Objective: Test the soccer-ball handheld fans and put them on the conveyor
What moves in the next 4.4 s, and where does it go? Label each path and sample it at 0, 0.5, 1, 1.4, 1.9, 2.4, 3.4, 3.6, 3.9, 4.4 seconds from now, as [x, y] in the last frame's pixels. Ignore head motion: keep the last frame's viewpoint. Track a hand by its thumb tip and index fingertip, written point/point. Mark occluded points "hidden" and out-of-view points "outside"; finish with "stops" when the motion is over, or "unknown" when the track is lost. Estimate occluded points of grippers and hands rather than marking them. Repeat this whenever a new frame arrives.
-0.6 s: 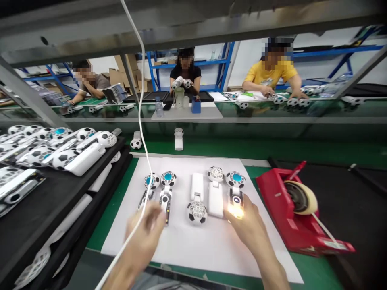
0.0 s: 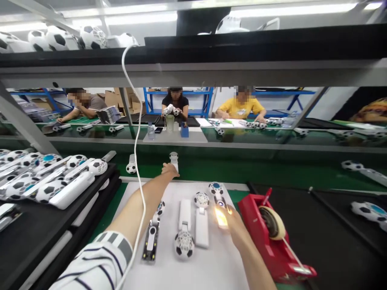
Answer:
soccer-ball fan with glowing light: [220, 205] [210, 158] [194, 145] [186, 148] [186, 149] [187, 149] [193, 145] [196, 144] [206, 140] [217, 137]
soccer-ball handheld fan: [174, 163] [181, 157] [160, 137] [157, 139] [158, 141] [158, 143] [160, 148] [161, 153] [154, 152] [158, 154]
left hand: [177, 170]/[172, 168] [187, 160]/[183, 161] [169, 158]/[171, 148] [166, 157]/[167, 149] [167, 158]/[167, 149] [166, 158]/[167, 149] [165, 153]/[168, 150] [166, 153]/[167, 154] [163, 154]/[160, 152] [168, 152]/[163, 153]
right hand: [215, 205]/[217, 206] [209, 162]/[210, 159] [189, 150]/[194, 142] [183, 154]/[186, 144] [182, 156]/[185, 145] [183, 155]/[186, 144] [187, 150]/[193, 139] [191, 150]/[196, 137] [200, 148]/[205, 134] [213, 146]/[218, 130]

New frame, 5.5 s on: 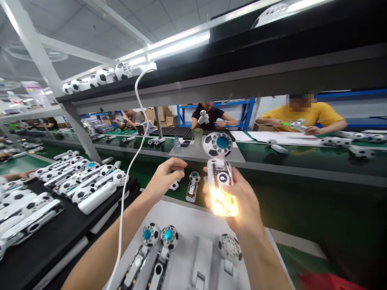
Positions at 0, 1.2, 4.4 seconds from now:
soccer-ball fan with glowing light: [221, 173] [184, 188] hidden
left hand: [184, 173]/[186, 167] [163, 202]/[165, 186] [186, 232]/[190, 233]
right hand: [219, 183]/[213, 166] [182, 201]/[186, 167] unknown

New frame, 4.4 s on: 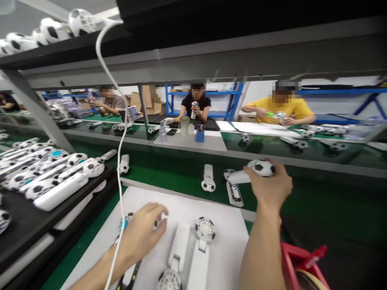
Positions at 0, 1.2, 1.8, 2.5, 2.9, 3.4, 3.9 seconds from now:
soccer-ball handheld fan: hidden [166, 164] [160, 161] [160, 161] [160, 162] [159, 159] [159, 158]
soccer-ball handheld fan: [208, 177] [226, 168] [196, 158] [190, 161] stops
left hand: [165, 218]/[170, 219] [165, 159]/[169, 164] [162, 166]/[165, 156] [158, 167]/[164, 158] [157, 168]/[165, 157] [159, 166]/[164, 156] [159, 165]/[167, 156]

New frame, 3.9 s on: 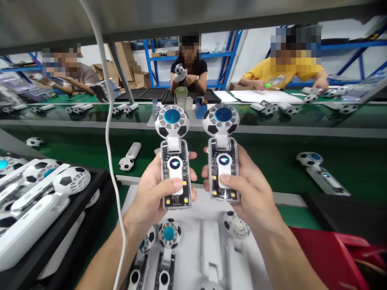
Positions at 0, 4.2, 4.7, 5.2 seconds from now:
soccer-ball handheld fan: [174, 157] [208, 164] stops
soccer-ball handheld fan: [223, 153] hidden hidden [304, 227]
soccer-ball handheld fan: [129, 156] [179, 160] [171, 163] [160, 169]
left hand: [186, 177]/[189, 154] [182, 170]/[181, 156] [182, 179]/[182, 157] [177, 197]/[173, 150]

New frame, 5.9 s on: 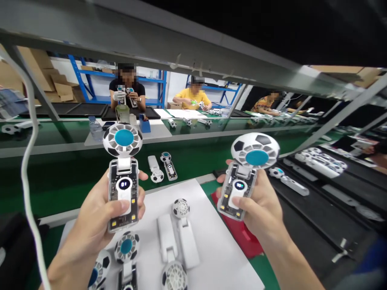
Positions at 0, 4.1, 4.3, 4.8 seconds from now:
soccer-ball handheld fan: [245, 176] [297, 175] [302, 173] hidden
soccer-ball handheld fan: [123, 177] hidden [169, 174] [160, 163]
right hand: [231, 192]/[235, 164] [303, 180]/[309, 181] [249, 159]/[251, 153] [201, 160]/[201, 157]

